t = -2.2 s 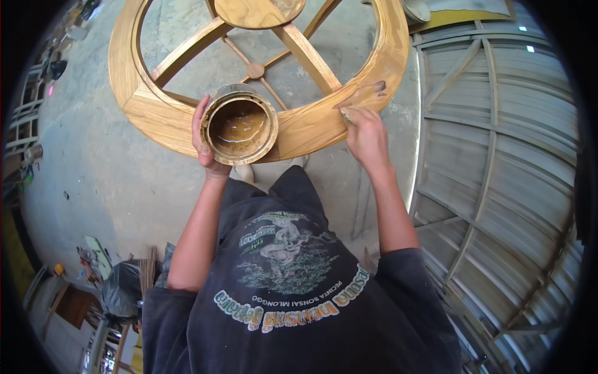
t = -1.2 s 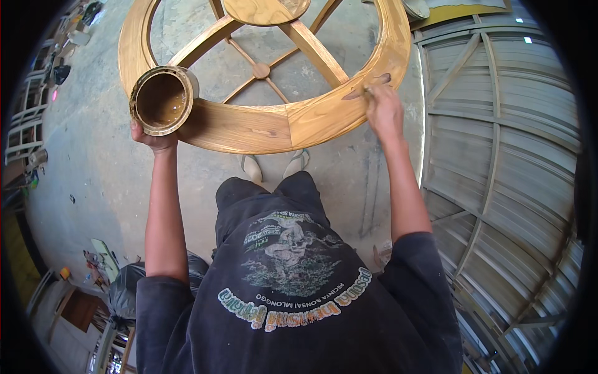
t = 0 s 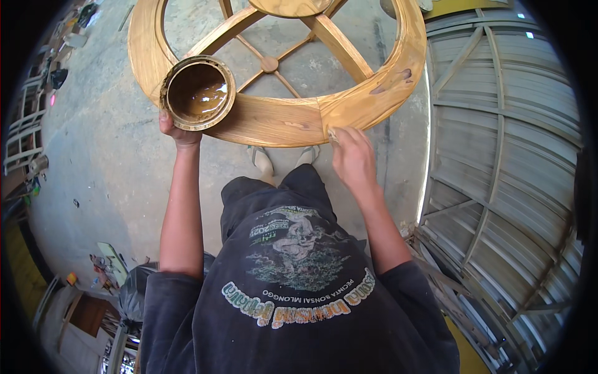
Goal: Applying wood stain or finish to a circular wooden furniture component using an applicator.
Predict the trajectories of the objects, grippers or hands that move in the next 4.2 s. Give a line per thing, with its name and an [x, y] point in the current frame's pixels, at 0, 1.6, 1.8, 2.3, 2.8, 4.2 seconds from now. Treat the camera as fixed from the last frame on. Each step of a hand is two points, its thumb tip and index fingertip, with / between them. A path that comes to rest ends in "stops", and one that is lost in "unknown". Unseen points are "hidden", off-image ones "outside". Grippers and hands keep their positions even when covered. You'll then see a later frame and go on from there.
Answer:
open tin can of brown wood filler: [198, 93] hidden hidden [207, 93] [204, 92] [188, 111]
small flat scraper applicator: [333, 135] [323, 122] [329, 144] [336, 113] [331, 110] [355, 154]
left hand: [158, 110]/[174, 76] [137, 104]/[153, 76] [146, 100]/[160, 72] [142, 106]/[157, 73] [144, 111]/[158, 76] [151, 122]/[173, 90]
right hand: [338, 141]/[337, 129] [339, 122]/[321, 118] [342, 144]/[327, 136] [355, 107]/[331, 106] [351, 107]/[325, 102] [356, 153]/[355, 152]

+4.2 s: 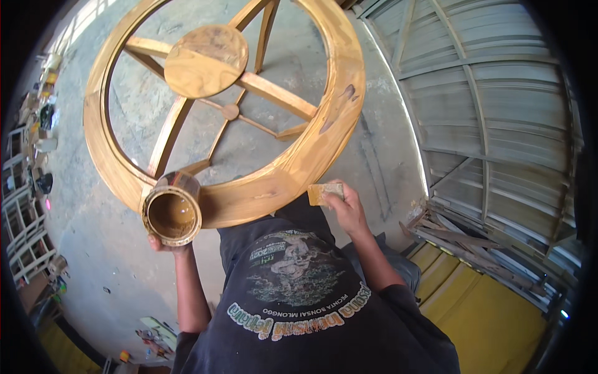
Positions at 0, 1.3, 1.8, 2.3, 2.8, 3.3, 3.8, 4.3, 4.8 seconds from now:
open tin can of brown wood filler: [173, 211] [404, 122] [362, 133] [386, 137] [393, 86] [354, 15] [354, 7] [361, 7] [364, 2]
small flat scraper applicator: [325, 194] [417, 120] [379, 83] [394, 84] [390, 54] [354, 1] outside outside outside
left hand: [149, 236]/[153, 196] [394, 113]/[377, 100] [350, 136]/[324, 116] [375, 146]/[353, 123] [376, 87]/[362, 70] [329, 13]/[323, 12] [352, 15]/[325, 16] [374, 20]/[339, 21] [391, 16]/[364, 17]
right hand: [325, 192]/[324, 191] [425, 114]/[415, 115] [386, 75]/[375, 82] [399, 78]/[389, 85] [395, 49]/[386, 52] outside/[350, 1] outside outside outside

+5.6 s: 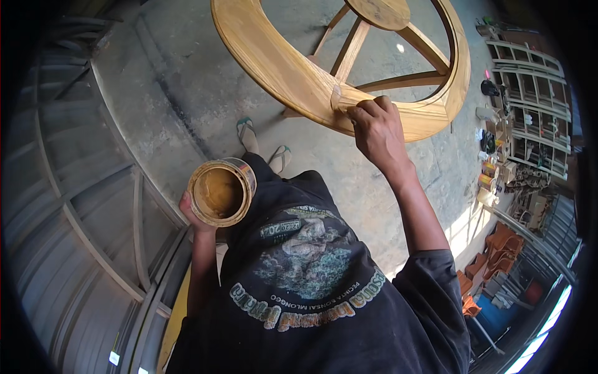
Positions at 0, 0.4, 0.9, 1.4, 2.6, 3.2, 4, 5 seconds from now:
open tin can of brown wood filler: [221, 192] [222, 197] [216, 191] [218, 192] [314, 224] [326, 219] [328, 211] [277, 191]
small flat scraper applicator: [349, 112] [337, 99] [348, 115] [326, 123] [331, 73] [335, 65] [347, 76] [365, 31]
left hand: [178, 193]/[206, 168] [182, 196]/[208, 173] [176, 191]/[201, 167] [178, 193]/[204, 169] [288, 258]/[285, 228] [305, 255]/[299, 227] [304, 243]/[299, 215] [235, 218]/[244, 176]
right hand: [359, 122]/[350, 110] [346, 110]/[336, 99] [353, 124]/[342, 110] [337, 128]/[327, 111] [358, 63]/[337, 73] [351, 73]/[332, 73] [361, 81]/[342, 78] [372, 39]/[364, 25]

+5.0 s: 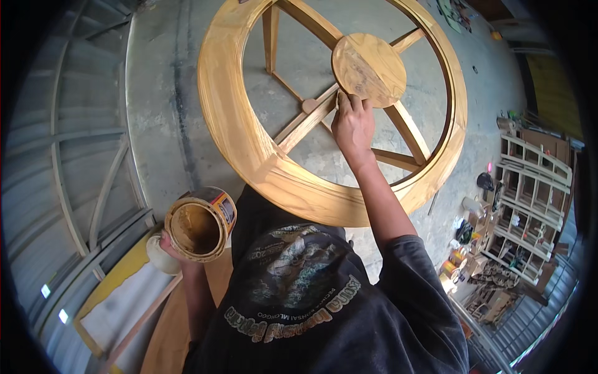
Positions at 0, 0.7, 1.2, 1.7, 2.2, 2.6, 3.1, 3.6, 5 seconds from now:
open tin can of brown wood filler: [200, 224] [156, 169] [155, 171] [169, 146] [214, 142] [223, 136] [234, 151] [231, 148] [326, 213]
small flat scraper applicator: [339, 99] [343, 106] [341, 102] [318, 132] [217, 150] [229, 147] [280, 181] [314, 203] [395, 204]
left hand: [159, 233]/[179, 202] [114, 163]/[146, 136] [118, 160]/[155, 140] [128, 134]/[162, 114] [195, 160]/[196, 103] [187, 153]/[194, 95] [212, 191]/[210, 106] [186, 143]/[213, 116] [306, 200]/[324, 173]
right hand: [343, 110]/[340, 93] [347, 111]/[345, 98] [344, 109]/[344, 95] [323, 130]/[321, 129] [219, 170]/[217, 148] [244, 170]/[249, 150] [240, 183]/[239, 168] [323, 209]/[318, 202] [387, 213]/[397, 199]

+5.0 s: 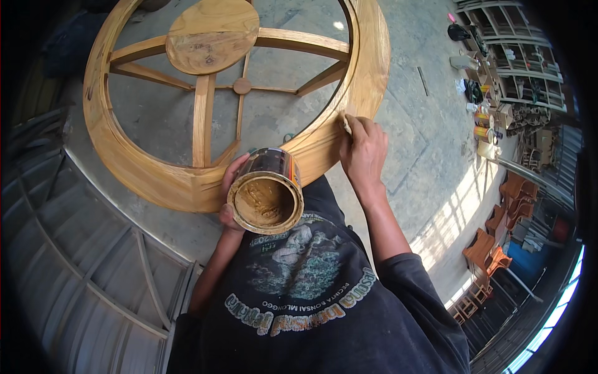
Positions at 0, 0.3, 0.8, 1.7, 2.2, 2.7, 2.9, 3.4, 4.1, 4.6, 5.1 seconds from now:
open tin can of brown wood filler: [266, 192] [261, 191] [261, 190] [251, 176] [255, 174] [251, 172] [251, 173] [264, 185] [266, 191] [254, 184] [236, 174]
small flat scraper applicator: [347, 123] [332, 136] [341, 142] [360, 139] [337, 118] [357, 133] [364, 140] [335, 121] [348, 146] [352, 170] [367, 158]
left hand: [224, 203]/[247, 154] [218, 202]/[243, 153] [221, 201]/[244, 151] [196, 204]/[219, 159] [198, 203]/[221, 160] [210, 196]/[215, 154] [205, 201]/[220, 155] [227, 205]/[237, 149] [231, 207]/[242, 151] [221, 196]/[235, 149] [197, 187]/[218, 144]
right hand: [345, 138]/[343, 117] [334, 152]/[330, 130] [341, 153]/[341, 133] [373, 141]/[360, 131] [354, 118]/[337, 111] [371, 141]/[358, 134] [374, 144]/[366, 135] [345, 127]/[340, 118] [355, 148]/[352, 136] [354, 168]/[350, 165] [374, 157]/[367, 153]

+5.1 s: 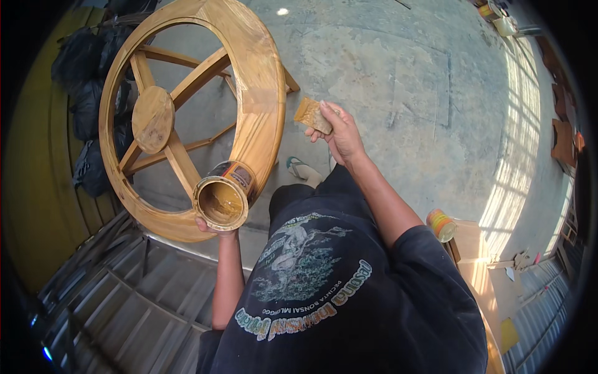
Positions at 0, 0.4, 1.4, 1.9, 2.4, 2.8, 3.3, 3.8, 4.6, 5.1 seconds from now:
open tin can of brown wood filler: [224, 195] [230, 196] [223, 199] [218, 200] [218, 200] [217, 201] [221, 202] [225, 199] [236, 217] [241, 243]
small flat scraper applicator: [313, 115] [312, 100] [300, 102] [300, 106] [298, 110] [301, 116] [298, 117] [296, 108] [310, 111] [207, 86]
left hand: [193, 218]/[202, 182] [201, 221]/[209, 181] [190, 224]/[199, 185] [183, 226]/[194, 187] [184, 227]/[196, 187] [184, 228]/[195, 188] [187, 228]/[195, 190] [192, 225]/[200, 185] [204, 242]/[216, 190] [229, 279]/[224, 237]
right hand: [318, 110]/[312, 110] [324, 91]/[309, 96] [306, 117]/[302, 100] [298, 121]/[293, 102] [302, 121]/[293, 106] [295, 120]/[292, 106] [293, 123]/[292, 109] [294, 124]/[291, 105] [315, 94]/[301, 105] [218, 89]/[207, 86]

